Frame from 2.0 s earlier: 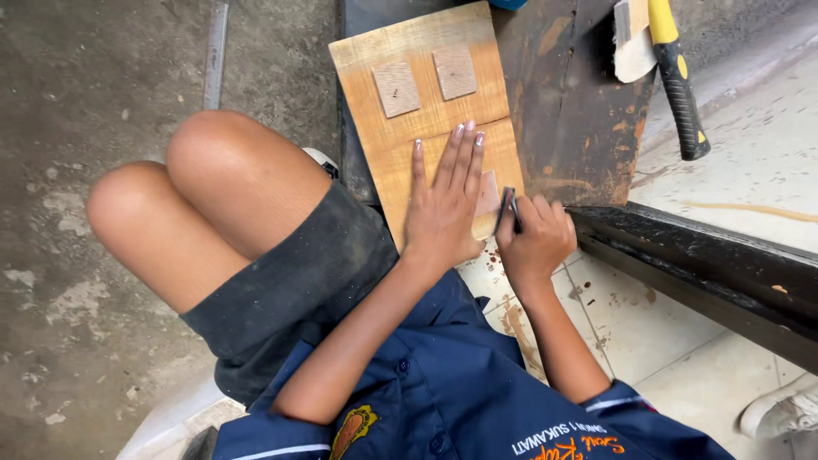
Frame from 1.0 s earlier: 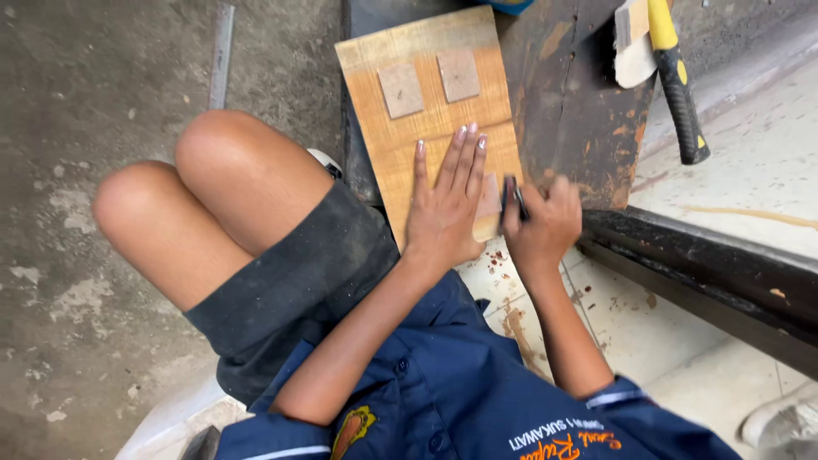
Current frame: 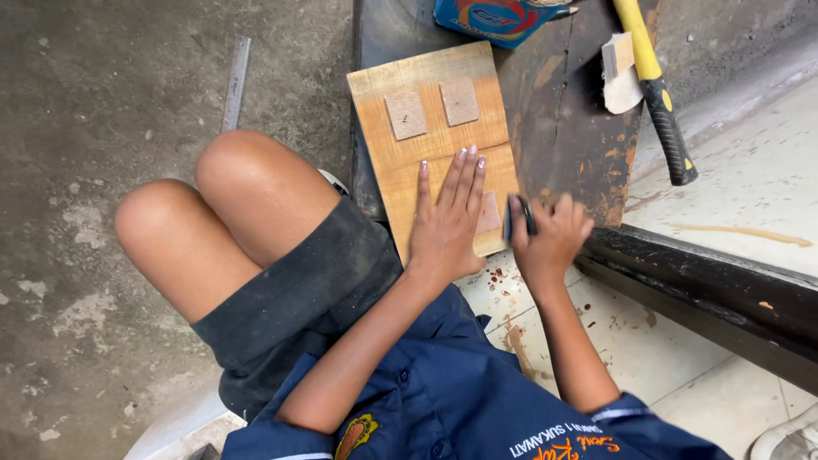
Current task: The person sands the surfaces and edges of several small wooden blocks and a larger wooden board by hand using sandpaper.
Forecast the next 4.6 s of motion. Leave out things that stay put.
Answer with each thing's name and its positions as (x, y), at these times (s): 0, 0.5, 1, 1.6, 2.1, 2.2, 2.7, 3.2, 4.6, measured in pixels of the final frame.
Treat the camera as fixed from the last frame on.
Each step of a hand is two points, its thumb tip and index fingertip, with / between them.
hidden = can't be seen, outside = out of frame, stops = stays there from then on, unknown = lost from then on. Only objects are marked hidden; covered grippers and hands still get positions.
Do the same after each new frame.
wooden board with four small squares attached: (437, 158) (430, 154) (435, 156) (438, 155) (449, 160) (451, 161) (451, 161) (454, 162) (470, 184)
folded gray sandpaper: (516, 217) (517, 184) (521, 203) (579, 196) (564, 177) (557, 167) (504, 165) (566, 191) (593, 216)
left hand: (475, 254)/(482, 161) (476, 253)/(481, 159) (476, 257)/(482, 160) (452, 276)/(442, 173) (488, 260)/(452, 177) (492, 261)/(455, 179) (482, 250)/(456, 177) (435, 170)/(383, 75) (452, 250)/(438, 251)
right hand: (511, 197)/(528, 216) (511, 176)/(526, 192) (513, 187)/(529, 202) (572, 176)/(578, 179) (568, 167)/(574, 156) (552, 159)/(561, 150) (502, 167)/(497, 147) (579, 185)/(574, 189) (607, 215)/(599, 211)

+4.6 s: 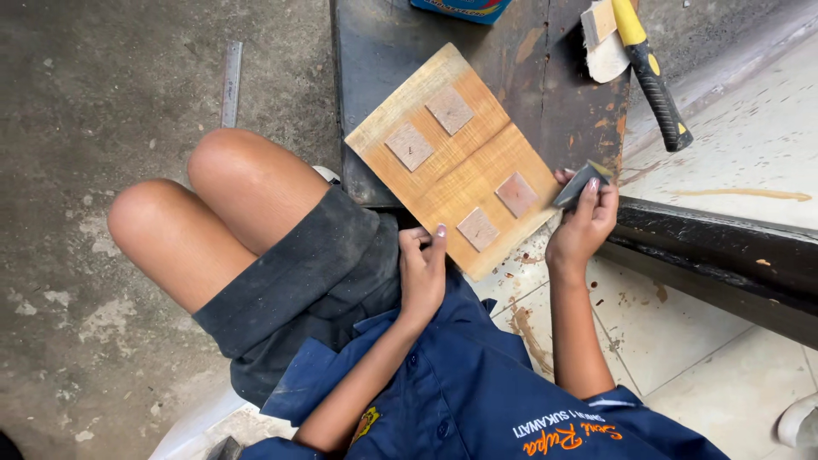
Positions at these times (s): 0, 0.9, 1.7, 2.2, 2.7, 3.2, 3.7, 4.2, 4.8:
wooden board with four small squares attached: (455, 164) (472, 189) (467, 152) (460, 155) stops
folded gray sandpaper: (580, 185) (580, 228) (544, 222) (546, 222) (548, 205) (535, 199) (542, 194) (540, 186) (532, 216)
left hand: (442, 230)/(430, 233) (479, 171)/(442, 159) (484, 118)/(453, 82) (490, 122)/(462, 87) (540, 124)/(512, 81) (544, 129)/(510, 85) (539, 128)/(508, 89) (543, 128)/(511, 89) (544, 133)/(511, 94)
right hand: (594, 183)/(586, 180) (593, 232)/(590, 229) (551, 221)/(550, 228) (549, 217)/(549, 227) (550, 198)/(568, 175) (545, 190)/(555, 163) (522, 205)/(539, 182) (529, 205)/(541, 177) (526, 238)/(534, 210)

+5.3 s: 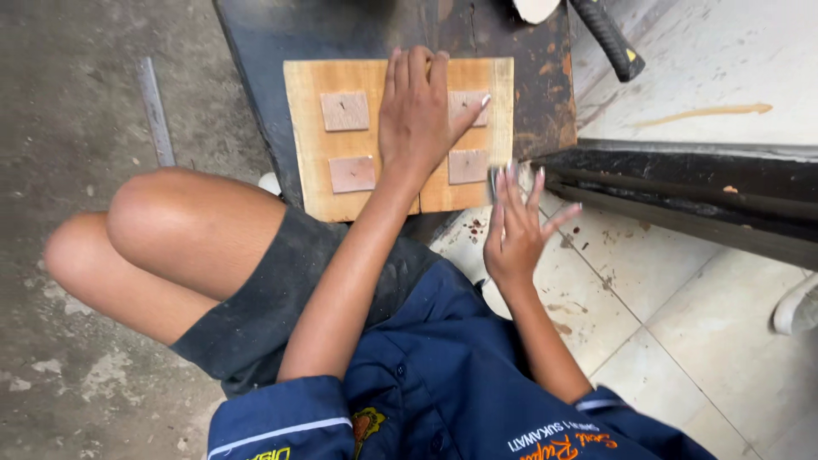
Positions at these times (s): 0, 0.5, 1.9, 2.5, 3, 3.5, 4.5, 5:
folded gray sandpaper: (498, 181) (494, 167) (494, 132) (498, 58) (499, 60) (504, 50) (492, 111) (493, 132)
left hand: (485, 95)/(439, 61) (483, 92)/(443, 64) (467, 95)/(440, 64) (469, 93)/(443, 59) (468, 93)/(440, 57) (470, 83)/(440, 62) stops
right hand: (495, 200)/(501, 167) (494, 188)/(497, 154) (494, 154)/(493, 124) (496, 88)/(491, 57) (494, 91)/(492, 57) (498, 81)/(500, 47) (498, 127)/(493, 101) (493, 158)/(498, 125)

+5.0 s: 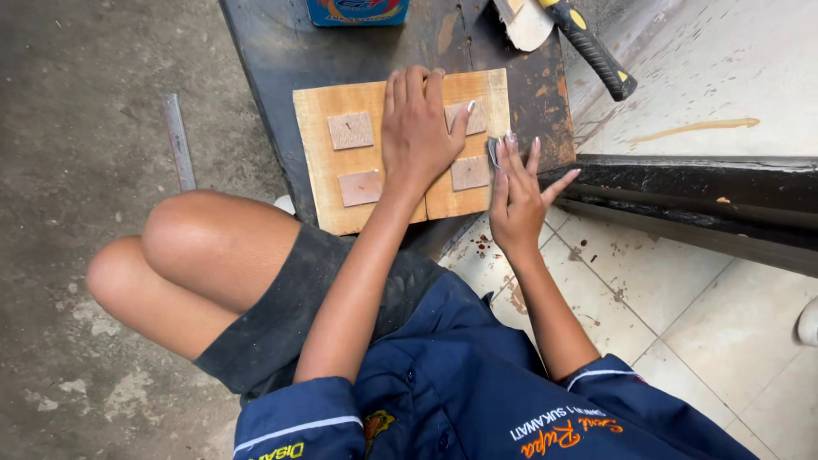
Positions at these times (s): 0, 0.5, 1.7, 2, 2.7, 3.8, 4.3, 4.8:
folded gray sandpaper: (496, 152) (500, 175) (501, 185) (501, 189) (502, 174) (496, 109) (494, 129) (496, 121)
left hand: (469, 105)/(440, 77) (474, 134)/(473, 98) (483, 132)/(471, 71) (486, 133)/(464, 59) (484, 133)/(462, 59) (479, 137)/(453, 62) (478, 137)/(453, 63) (476, 136)/(477, 102)
right hand: (497, 177)/(500, 145) (501, 196)/(500, 166) (498, 202)/(499, 173) (499, 205)/(498, 176) (500, 194)/(501, 164) (495, 126)/(491, 98) (499, 151)/(494, 123) (502, 136)/(496, 107)

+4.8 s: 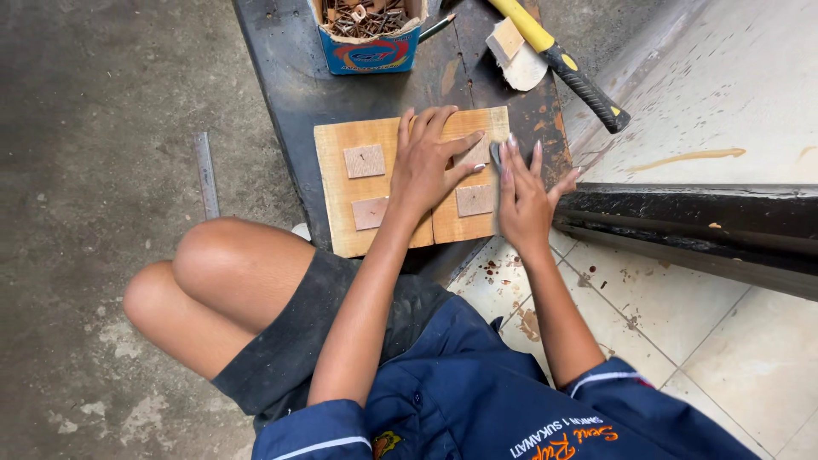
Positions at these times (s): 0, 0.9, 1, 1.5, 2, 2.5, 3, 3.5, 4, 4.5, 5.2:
folded gray sandpaper: (498, 155) (499, 170) (496, 154) (493, 131) (490, 104) (499, 176) (499, 194) (493, 116) (497, 131) (550, 205) (469, 146)
left hand: (480, 168)/(481, 138) (475, 167)/(468, 121) (475, 168)/(469, 121) (475, 166)/(467, 115) (477, 165)/(464, 108) (476, 168)/(463, 110) (476, 166)/(461, 107) (478, 166)/(462, 108) (477, 165)/(463, 108) (469, 179)/(455, 111) (469, 221)/(441, 113)
right hand: (504, 168)/(498, 142) (505, 182)/(499, 156) (504, 168)/(498, 142) (496, 145)/(490, 121) (493, 126)/(491, 100) (505, 188)/(500, 162) (502, 205)/(497, 179) (498, 135)/(492, 109) (504, 149)/(497, 123) (551, 217)/(536, 190) (467, 167)/(460, 140)

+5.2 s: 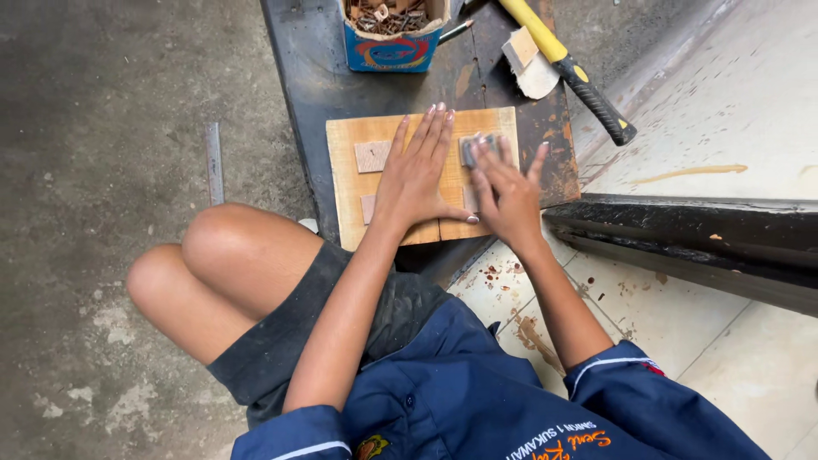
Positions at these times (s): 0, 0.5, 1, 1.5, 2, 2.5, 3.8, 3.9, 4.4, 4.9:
folded gray sandpaper: (478, 149) (475, 171) (475, 171) (475, 171) (475, 171) (475, 171) (502, 192) (506, 166) (508, 148) (504, 134)
round white and maroon sanding disc: (538, 78) (535, 75) (532, 73) (525, 129) (656, 304) hidden (793, 319) (793, 319) (793, 319) hidden
left hand: (474, 223)/(454, 115) (476, 229)/(470, 125) (477, 227)/(471, 126) (473, 206)/(474, 140) (473, 199)/(472, 140) (475, 193)/(473, 137) (472, 227)/(465, 134) stops
right hand: (475, 169)/(470, 143) (513, 90)/(520, 79) (525, 88)/(528, 71) (549, 132)/(545, 131) (665, 318)/(652, 312) (720, 315)/(705, 294) (498, 213)/(507, 184) (501, 191)/(509, 161) (502, 170)/(509, 140) (499, 158)/(508, 130)

